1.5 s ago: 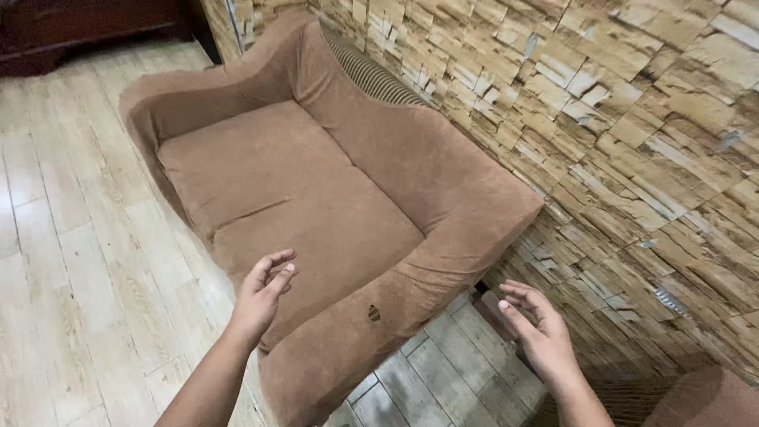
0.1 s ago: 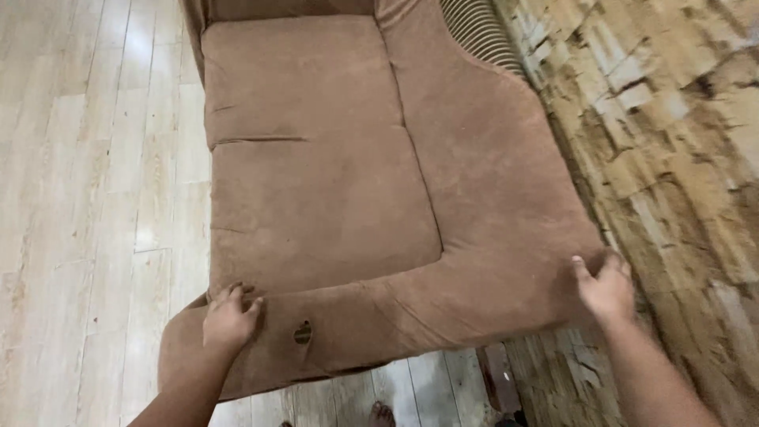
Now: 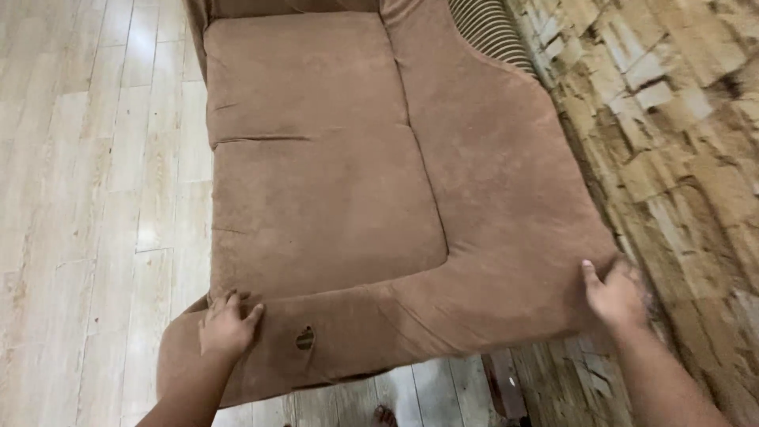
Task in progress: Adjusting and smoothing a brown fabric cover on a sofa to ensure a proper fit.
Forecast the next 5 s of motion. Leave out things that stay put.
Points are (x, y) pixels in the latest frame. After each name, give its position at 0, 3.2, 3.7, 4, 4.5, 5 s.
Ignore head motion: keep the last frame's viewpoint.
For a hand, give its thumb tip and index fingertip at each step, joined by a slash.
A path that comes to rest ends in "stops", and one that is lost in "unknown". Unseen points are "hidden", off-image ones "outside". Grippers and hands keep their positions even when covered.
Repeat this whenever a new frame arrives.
brown fabric-covered sofa: (361, 132) (319, 109) (324, 110) stops
left hand: (262, 305)/(242, 293) (225, 266)/(212, 264) (221, 264)/(207, 260) (223, 250)/(210, 248) stops

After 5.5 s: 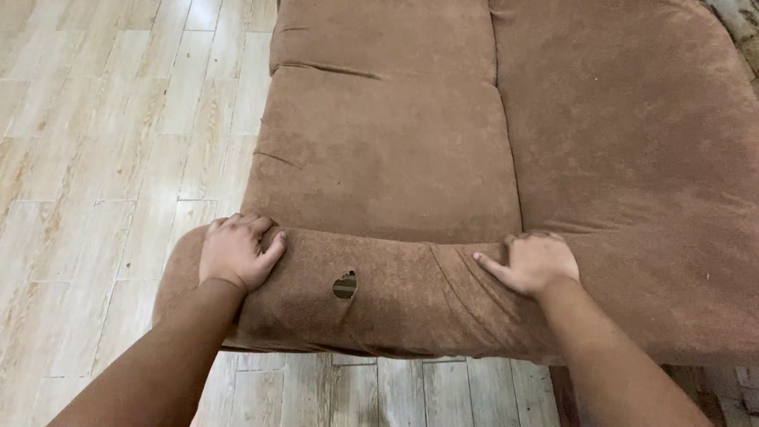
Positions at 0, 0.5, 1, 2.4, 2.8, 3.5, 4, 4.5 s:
brown fabric-covered sofa: (440, 81) (429, 75) (433, 89) (458, 90) (465, 94) (476, 108) (501, 117) (516, 131)
left hand: (283, 237)/(269, 229) (278, 231)/(260, 226) (256, 261)/(240, 251) (252, 277)/(202, 273) (253, 277)/(204, 271) (256, 266)/(206, 258) (242, 252)/(195, 240) (233, 258)/(188, 244)
right hand: (475, 257)/(514, 251) (466, 249)/(507, 244) (452, 282)/(495, 279) (525, 250)/(560, 246) (732, 220)/outside (723, 253)/outside (706, 271)/outside (726, 313)/outside

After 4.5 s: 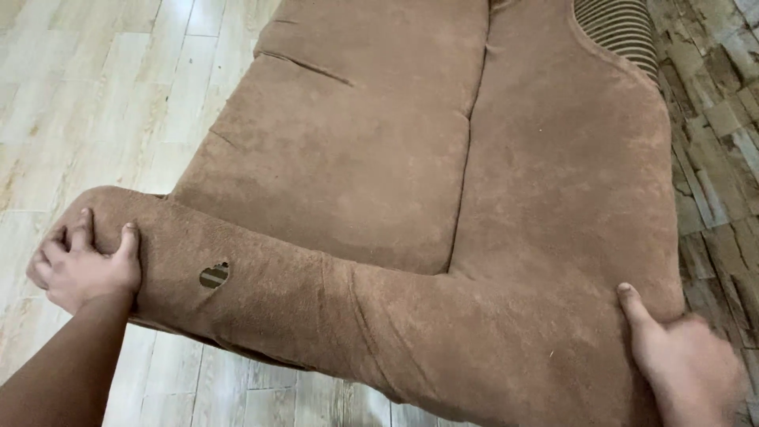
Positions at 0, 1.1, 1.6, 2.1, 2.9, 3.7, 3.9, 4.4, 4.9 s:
brown fabric-covered sofa: (415, 102) (357, 201) (281, 234) (263, 207) (231, 213) (239, 297) (224, 284) (268, 290) (308, 332)
left hand: (132, 230)/(82, 214) (278, 400)/(238, 370) outside outside outside outside outside outside outside
right hand: (623, 292)/(680, 340) outside/(447, 419) outside outside outside outside outside outside outside

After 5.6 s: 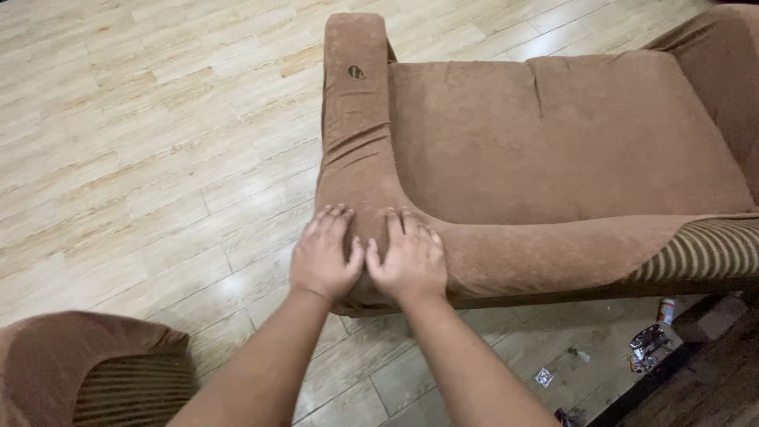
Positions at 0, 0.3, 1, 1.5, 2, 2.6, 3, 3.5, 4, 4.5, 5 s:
brown fabric-covered sofa: (562, 176) (543, 177) (503, 171) (487, 142) (458, 131) (439, 107) (436, 85) (436, 51) (431, 28) (415, 24) (397, 11)
left hand: (357, 240)/(347, 211) (326, 224)/(320, 195) (292, 213)/(289, 185) (295, 192)/(293, 167) (290, 161)/(288, 139) (300, 128)/(301, 108) (300, 93)/(300, 79) (285, 58)/(291, 42) (279, 31)/(288, 16) (277, 15)/(287, 2) (281, 5)/outside
right hand: (372, 243)/(393, 208) (340, 227)/(364, 196) (308, 217)/(338, 187) (312, 196)/(339, 168) (304, 165)/(333, 141) (313, 130)/(340, 109) (308, 94)/(341, 79) (290, 60)/(329, 46) (280, 32)/(321, 19) (278, 19)/(320, 7) (282, 6)/outside

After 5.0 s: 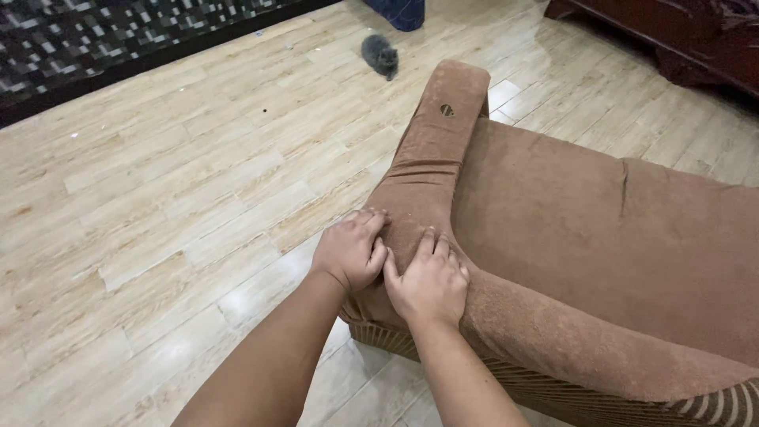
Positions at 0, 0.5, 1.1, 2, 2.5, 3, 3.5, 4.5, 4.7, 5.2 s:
brown fabric-covered sofa: (614, 273) (573, 235) (562, 220) (504, 149) (467, 110) (445, 92) (450, 90) (468, 76) (462, 72) (452, 49)
left hand: (380, 245)/(383, 220) (367, 196)/(370, 175) (365, 170)/(373, 150) (341, 113)/(351, 99) (342, 83)/(351, 75) (346, 68)/(350, 63) (355, 54)/(362, 52) (366, 43)/(376, 36) (366, 41)/(377, 35) (376, 27)/(382, 24)
right hand: (388, 251)/(434, 228) (371, 202)/(417, 187) (369, 175)/(415, 165) (342, 117)/(386, 112) (342, 86)/(381, 87) (344, 71)/(381, 72) (353, 58)/(388, 63) (364, 45)/(398, 49) (365, 44)/(398, 47) (374, 30)/(404, 35)

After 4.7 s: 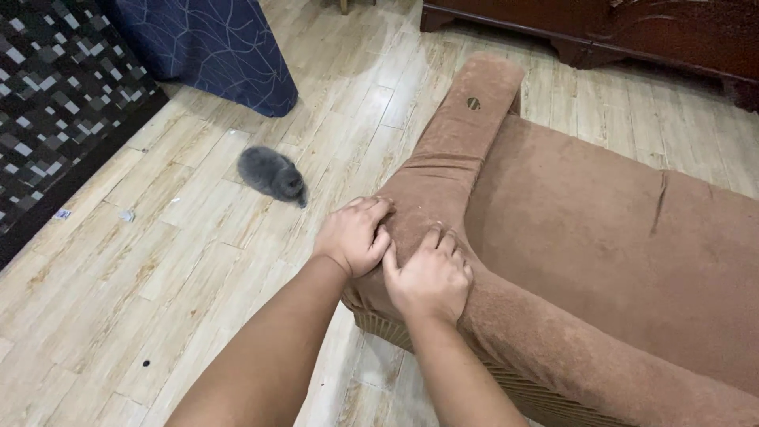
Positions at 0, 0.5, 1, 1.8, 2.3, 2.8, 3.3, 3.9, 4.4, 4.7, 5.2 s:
brown fabric-covered sofa: (643, 294) (580, 237) (552, 198) (580, 213) (603, 253) (597, 267) (586, 241) (609, 230) (609, 224) (629, 234) (674, 259)
left hand: (383, 233)/(388, 207) (376, 189)/(378, 175) (373, 152)/(376, 142) (365, 152)/(370, 141) (354, 153)/(363, 142) (326, 156)/(335, 144) (416, 208)/(399, 196) (681, 373)/(642, 319) (657, 385)/(645, 313) (663, 400)/(649, 319) (669, 411)/(657, 335)
right hand: (389, 244)/(442, 224) (379, 198)/(427, 186) (377, 161)/(421, 154) (369, 173)/(417, 152) (478, 298)/(543, 264) (508, 345)/(578, 317) (466, 303)/(532, 278) (424, 269)/(484, 249) (410, 253)/(453, 224) (488, 344)/(508, 312) outside

